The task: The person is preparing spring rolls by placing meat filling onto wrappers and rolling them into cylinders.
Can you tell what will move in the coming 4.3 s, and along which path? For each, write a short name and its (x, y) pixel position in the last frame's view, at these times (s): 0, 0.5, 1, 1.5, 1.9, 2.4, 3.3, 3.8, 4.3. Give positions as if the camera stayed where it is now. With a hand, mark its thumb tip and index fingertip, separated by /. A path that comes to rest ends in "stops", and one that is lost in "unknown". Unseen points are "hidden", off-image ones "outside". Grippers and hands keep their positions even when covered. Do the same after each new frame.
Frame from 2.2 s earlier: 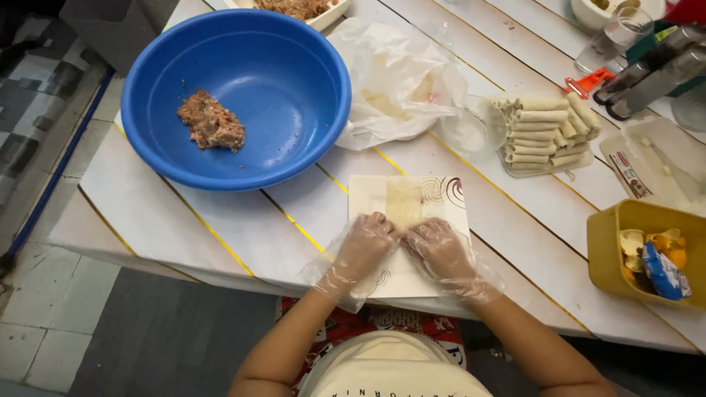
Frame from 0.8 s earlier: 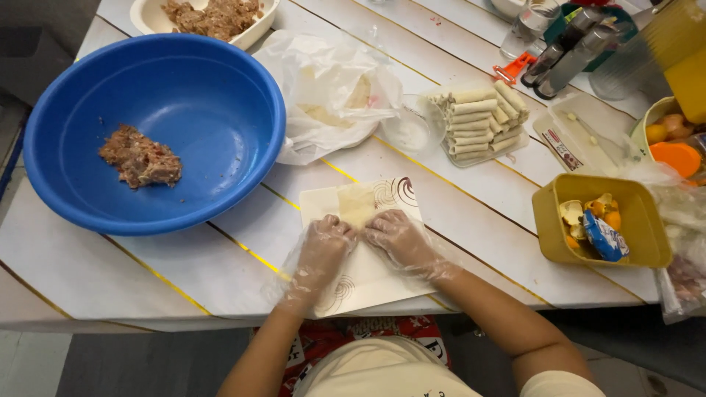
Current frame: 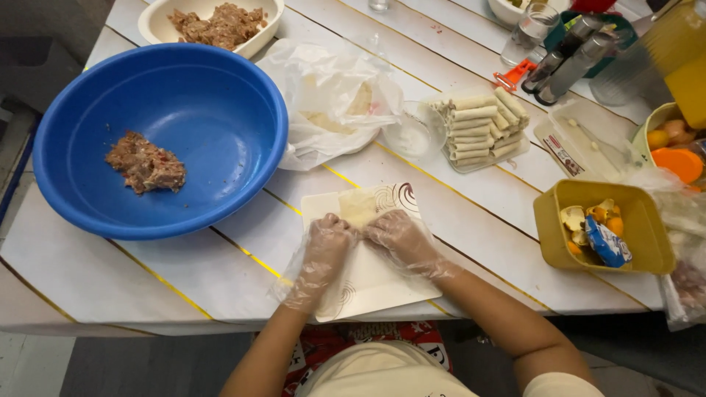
spring roll (wrapper with meat filling): (359, 221) (356, 231) (358, 231) (358, 231) (358, 228) (356, 228) (362, 235) stops
left hand: (351, 240)/(354, 244) (353, 257)/(354, 258) (354, 247)/(353, 252) (356, 248)/(353, 252) (355, 240)/(354, 241) (350, 240)/(350, 244) (357, 254)/(357, 255) (355, 253)/(350, 252) (365, 250)/(362, 246)
right hand: (361, 242)/(364, 236) (365, 251)/(370, 250) (360, 249)/(364, 246) (363, 246)/(369, 245) (364, 248)/(365, 246) (361, 241)/(363, 239) (369, 248)/(370, 246) stops

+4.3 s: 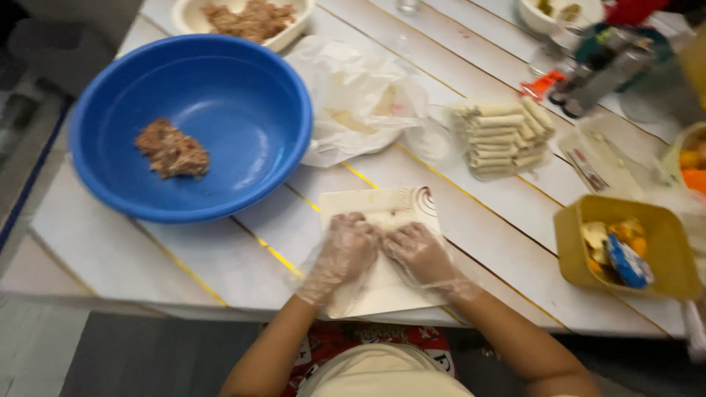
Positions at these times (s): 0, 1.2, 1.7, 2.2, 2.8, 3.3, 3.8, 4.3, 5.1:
left hand: (380, 250)/(377, 245) (372, 243)/(369, 244) (371, 237)/(368, 241) (370, 239)/(367, 243) (377, 237)/(375, 239) (384, 246)/(382, 234) (388, 249)/(386, 239) (387, 246)/(384, 239) (362, 238)/(365, 221)
right hand: (382, 253)/(383, 244) (387, 246)/(390, 243) (386, 240)/(386, 237) (382, 246)/(385, 246) (384, 237)/(383, 231) (391, 239)/(388, 224) (390, 250)/(388, 233) (387, 253)/(387, 235) (401, 249)/(400, 232)

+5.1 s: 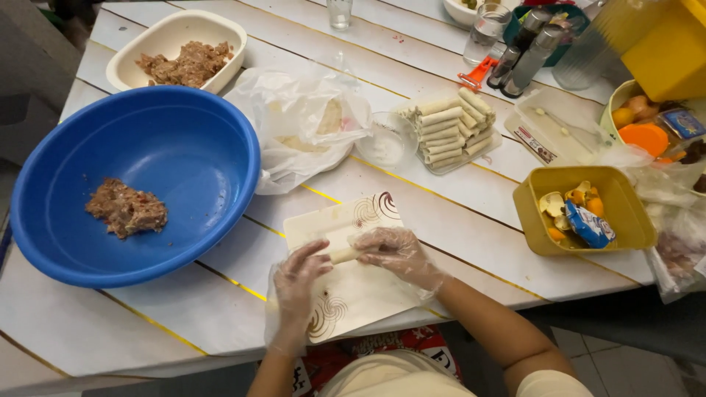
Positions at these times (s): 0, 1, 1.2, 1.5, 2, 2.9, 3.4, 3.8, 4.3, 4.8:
spring roll (wrapper with meat filling): (345, 255) (353, 258) (360, 258) (366, 249) (381, 242) (377, 244) (377, 250) (370, 251) (366, 246) (366, 259)
left hand: (323, 260)/(323, 242) (348, 269)/(345, 259) (354, 270)/(350, 256) (355, 263)/(352, 252) (365, 253)/(361, 244) (363, 257)/(359, 243) (366, 259)/(364, 250) (361, 262)/(357, 249) (353, 262)/(347, 247) (363, 269)/(355, 254)
right hand: (362, 263)/(357, 246) (359, 263)/(354, 250) (363, 265)/(359, 251) (376, 259)/(369, 241) (397, 248)/(389, 237) (391, 248)/(384, 235) (384, 259)/(373, 246) (380, 257)/(374, 242) (383, 252)/(378, 239) (374, 267)/(367, 249)

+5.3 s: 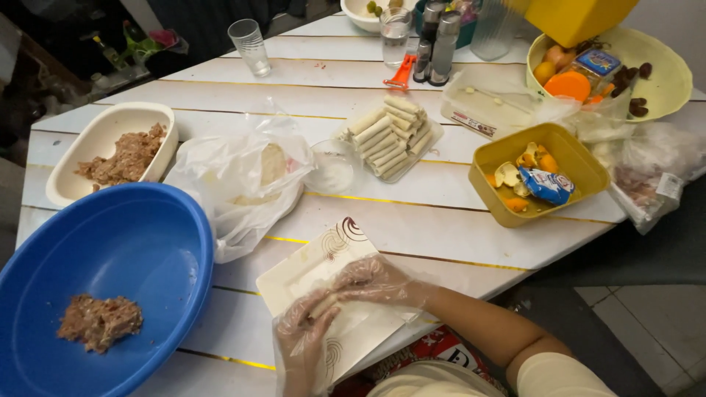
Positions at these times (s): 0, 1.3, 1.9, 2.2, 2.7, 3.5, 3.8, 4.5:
spring roll (wrapper with meat filling): (328, 302) (375, 219) (407, 104) stops
left hand: (335, 307)/(325, 297) (300, 288)/(289, 268) (235, 254)/(240, 266) (243, 264)/(256, 271) (241, 271)/(249, 268) (244, 273)/(237, 255) (244, 272)/(239, 250) (249, 270)/(246, 250)
right hand: (340, 300)/(331, 290) (391, 228)/(379, 212) (418, 118)/(418, 106) (419, 114)/(420, 103) (404, 118)/(405, 119) (272, 204)/(262, 212) (228, 153)/(234, 159) (254, 165)/(260, 163)

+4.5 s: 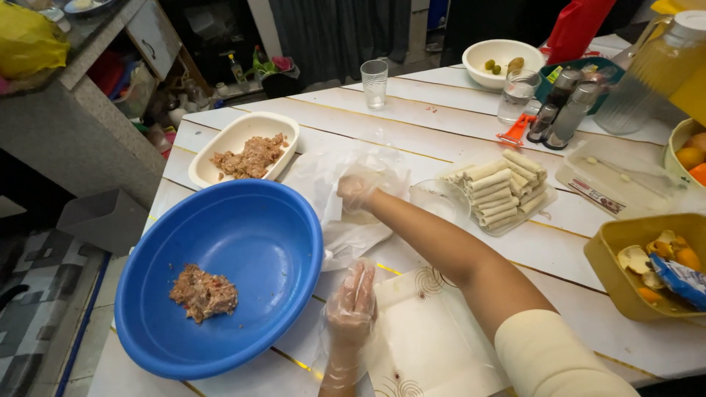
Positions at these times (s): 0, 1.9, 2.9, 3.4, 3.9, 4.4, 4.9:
thin flat spring roll wrapper: hidden hidden (357, 203) (359, 210) (397, 273) (411, 288) (415, 318)
left hand: (365, 287)/(370, 267) (365, 281)/(369, 262) (364, 281)/(365, 262) (356, 269)/(345, 251) (334, 280)/(354, 267) (354, 286)/(360, 274) (376, 372)/(380, 360)
right hand: (352, 187)/(357, 186) (373, 196)/(360, 193) (357, 184)/(360, 189) (367, 194)/(360, 192) (410, 221)/(410, 222) (430, 267)/(423, 258) (476, 326)/(462, 322)

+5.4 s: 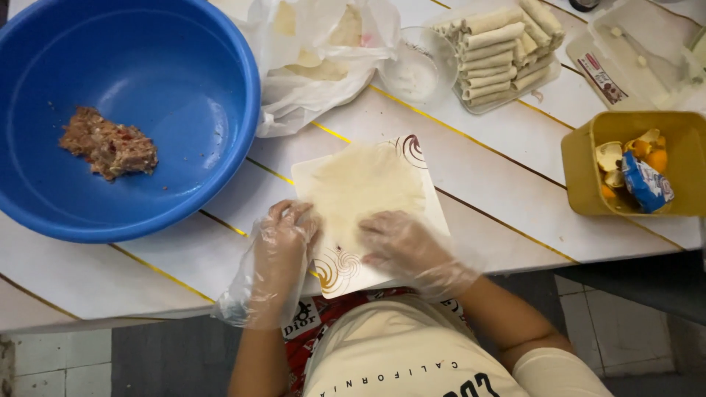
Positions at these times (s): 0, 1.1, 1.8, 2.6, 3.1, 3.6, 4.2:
thin flat spring roll wrapper: (364, 198) (360, 199) (365, 213) stops
left hand: (317, 231)/(320, 224) (325, 250)/(330, 234) (337, 254)/(328, 227) (330, 264)/(333, 234) (350, 269)/(335, 227) (346, 267)/(323, 231) (343, 264)/(324, 229)
right hand: (360, 260)/(359, 238) (349, 241)/(348, 228) (335, 273)/(333, 247) (349, 253)/(345, 245) (354, 246)/(345, 247) (353, 262)/(345, 251) (357, 252)/(358, 243)

